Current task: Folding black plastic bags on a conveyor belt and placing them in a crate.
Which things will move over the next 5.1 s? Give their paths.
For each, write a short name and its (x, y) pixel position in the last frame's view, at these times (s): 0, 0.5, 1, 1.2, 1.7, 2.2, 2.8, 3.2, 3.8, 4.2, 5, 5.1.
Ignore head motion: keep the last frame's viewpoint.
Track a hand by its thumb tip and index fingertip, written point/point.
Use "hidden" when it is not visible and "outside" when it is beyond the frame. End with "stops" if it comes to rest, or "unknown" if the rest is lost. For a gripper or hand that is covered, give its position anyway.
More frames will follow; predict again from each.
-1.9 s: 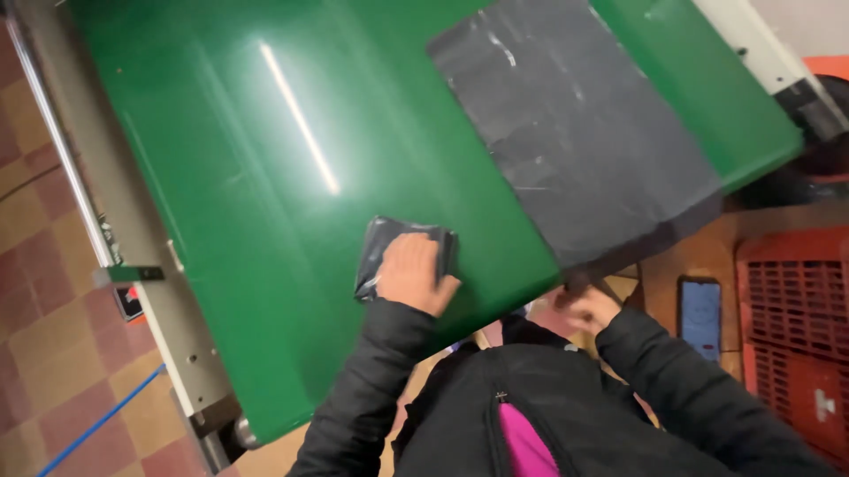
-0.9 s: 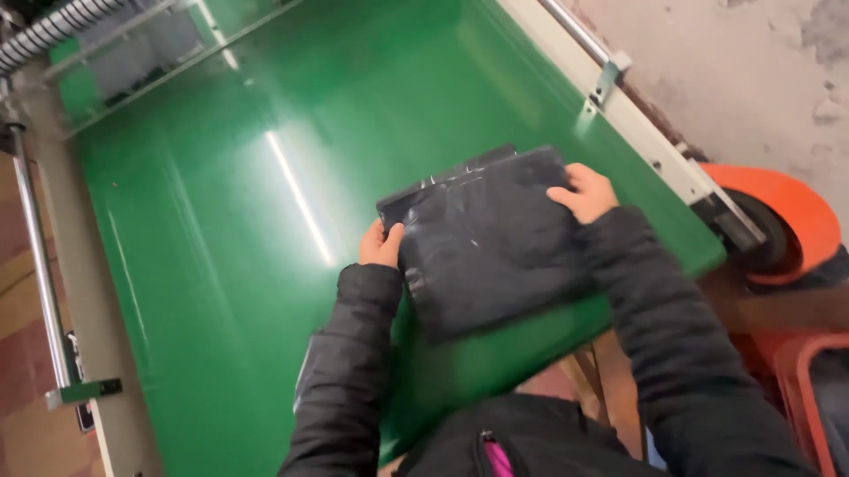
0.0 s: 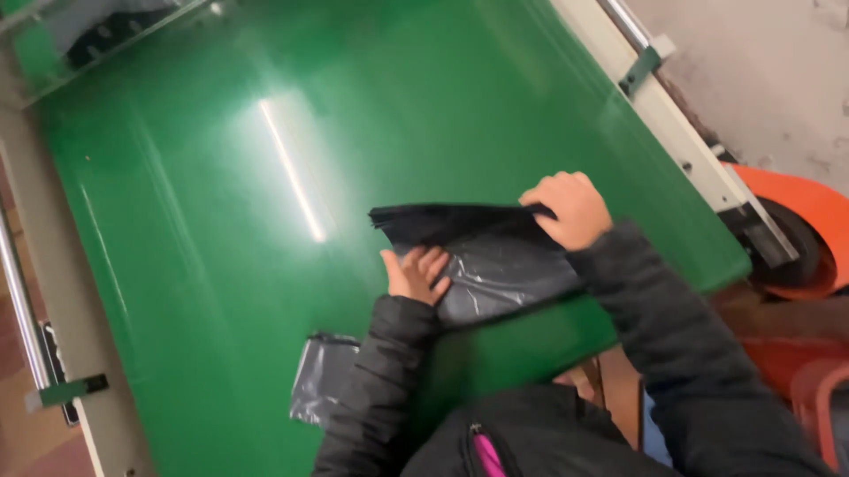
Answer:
black plastic bag: (325, 379) (325, 379) (325, 379) (325, 379) (325, 379) (358, 392) (399, 409) (402, 418) outside outside hidden hidden
black plastic bag: (488, 258) (514, 344) (565, 354) (585, 356) (559, 416) outside outside outside outside outside hidden hidden
black plastic bag: hidden hidden hidden hidden hidden hidden hidden hidden hidden (494, 161) (494, 161) (511, 332)
left hand: (388, 252)/(428, 246) (462, 367)/(442, 334) (507, 334)/(510, 328) (532, 319)/(516, 315) (518, 402)/(507, 389) (305, 470)/(288, 464) (353, 427)/(327, 415) outside/(407, 465) (443, 411)/(438, 389) (447, 448)/(445, 431) outside/(538, 450) outside/(534, 452)
right hand: (536, 218)/(525, 201) (581, 333)/(567, 322) (565, 381)/(552, 372) (602, 352)/(587, 334) (592, 375)/(592, 342) (389, 458)/(387, 422) (387, 459)/(394, 410) (457, 471)/(442, 437) outside outside (609, 455)/(592, 402) (628, 443)/(601, 393)

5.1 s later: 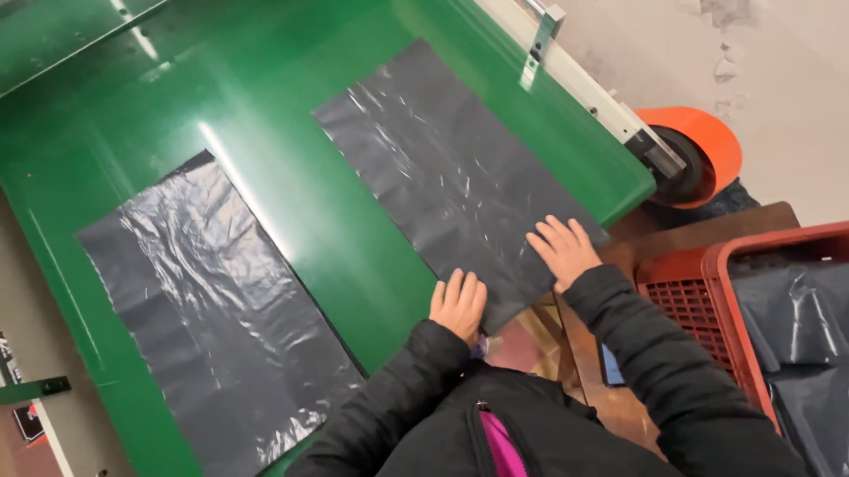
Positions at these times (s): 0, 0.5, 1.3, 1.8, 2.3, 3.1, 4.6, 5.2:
black plastic bag: (455, 183) (442, 221) (441, 221) (448, 235) (469, 256) (499, 269) (555, 240) (555, 240)
black plastic bag: (219, 318) (219, 318) (219, 318) (219, 318) (219, 318) (219, 318) (246, 333) (309, 297)
left hand: (483, 319)/(478, 280) (405, 294)/(407, 293) (353, 198)/(333, 189) (395, 225)/(413, 216) (426, 304)/(391, 274) (479, 341)/(476, 335) outside (168, 313)/(164, 308)
right hand: (558, 282)/(532, 235) (550, 206)/(549, 200) (446, 145)/(446, 121) (463, 174)/(461, 166) (534, 267)/(522, 258) (499, 341)/(478, 319) (332, 446)/(309, 441) (320, 255)/(325, 251)

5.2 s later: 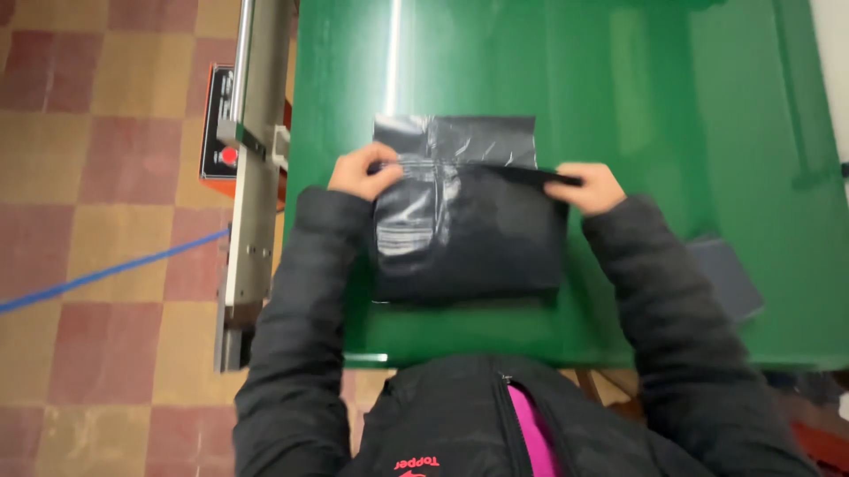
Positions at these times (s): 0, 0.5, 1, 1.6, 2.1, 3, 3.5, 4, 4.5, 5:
black plastic bag: (726, 278) (726, 278) (726, 278) (726, 278) (726, 278) (688, 256) (687, 292) outside outside hidden
black plastic bag: (464, 219) (460, 212) (453, 223) (462, 237) (522, 258) (716, 257) (700, 295) outside outside hidden
left hand: (399, 174)/(394, 167) (402, 117)/(390, 112) (356, 180)/(401, 182) (416, 292)/(414, 283) (501, 220)/(496, 250) (721, 234)/(702, 222) (717, 280)/(705, 263) (833, 404)/outside (705, 349)/(687, 348) (693, 400)/(715, 369)
right hand: (548, 192)/(552, 189) (505, 129)/(513, 110) (527, 209)/(522, 202) (520, 292)/(510, 272) (524, 312)/(520, 305) (770, 279)/(831, 276) (786, 324)/outside outside outside (764, 388)/(809, 342)

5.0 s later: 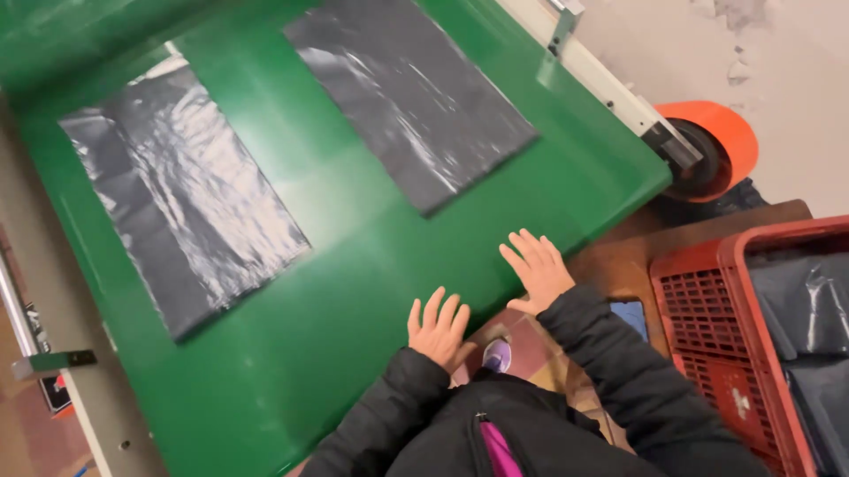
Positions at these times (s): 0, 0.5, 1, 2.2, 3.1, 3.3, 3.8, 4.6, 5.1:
black plastic bag: (409, 93) (490, 174) (416, 198) (413, 221) (463, 241) (471, 242) (468, 252) (482, 236) (482, 236)
black plastic bag: (183, 196) (183, 196) (183, 196) (183, 196) (183, 196) (183, 196) (183, 196) (159, 391) (273, 309)
left hand: (473, 343)/(466, 308) (517, 297)/(519, 283) (371, 256)/(376, 249) (318, 211)/(357, 200) (442, 293)/(439, 291) (425, 228)/(437, 255) (408, 288)/(384, 273) outside (144, 313)/(140, 307)
right hand: (512, 300)/(510, 244) (576, 286)/(560, 247) (546, 197)/(540, 185) (446, 180)/(437, 173) (454, 307)/(436, 287) (489, 282)/(480, 274) (488, 290)/(495, 275) outside/(270, 474) (296, 245)/(294, 236)

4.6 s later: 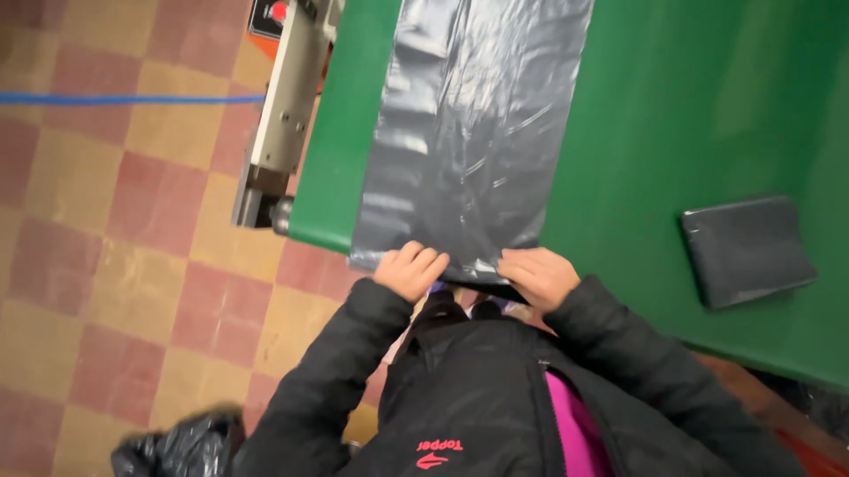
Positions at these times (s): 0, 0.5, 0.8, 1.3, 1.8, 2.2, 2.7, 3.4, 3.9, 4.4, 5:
black plastic bag: (747, 250) (747, 250) (747, 250) (747, 250) (747, 250) (747, 250) (747, 250) (727, 216) (696, 205) (749, 291) (810, 457)
black plastic bag: (471, 126) (528, 153) (519, 170) (512, 167) (512, 179) (517, 180) (554, 202) (693, 219) (657, 197) (680, 258) (826, 463)
left hand: (432, 272)/(440, 261) (497, 44)/(491, 37) (490, 41)/(482, 37) (522, 95)/(520, 83) (437, 131)/(450, 123) (473, 212)/(469, 209) (575, 159)/(554, 165) (779, 191)/(754, 176) (771, 202)/(748, 176) outside (760, 339)/(756, 330)
right hand: (516, 292)/(505, 266) (645, 94)/(647, 84) (611, 64)/(618, 46) (594, 77)/(601, 61) (599, 196)/(600, 188) (543, 232)/(536, 194) (594, 226)/(594, 208) (816, 240)/outside (801, 235)/(848, 229) outside outside

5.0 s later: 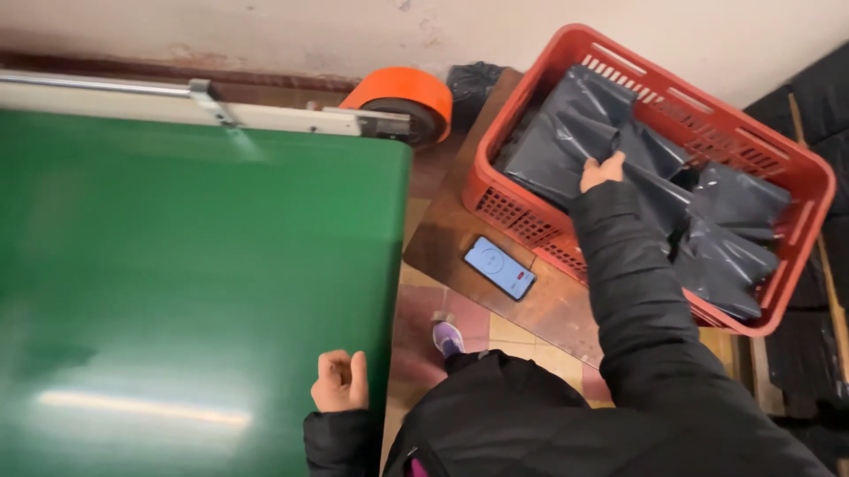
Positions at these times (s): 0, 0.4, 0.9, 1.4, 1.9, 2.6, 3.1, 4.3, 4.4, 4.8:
black plastic bag: hidden outside outside outside outside outside outside (281, 447) (279, 459) (260, 473)
black plastic bag: hidden (303, 216) (303, 216) (303, 216) (303, 216) (303, 216) (303, 216) (303, 216) (303, 216) (329, 236)
left hand: (359, 355)/(347, 364) (351, 388)/(362, 401) outside outside outside outside outside outside outside (369, 411)/(344, 392)
right hand: (594, 157)/(616, 147) (438, 226)/(432, 191) outside outside outside (166, 433)/(151, 424) outside (314, 431)/(308, 430) (328, 437)/(322, 436) (459, 315)/(442, 306)

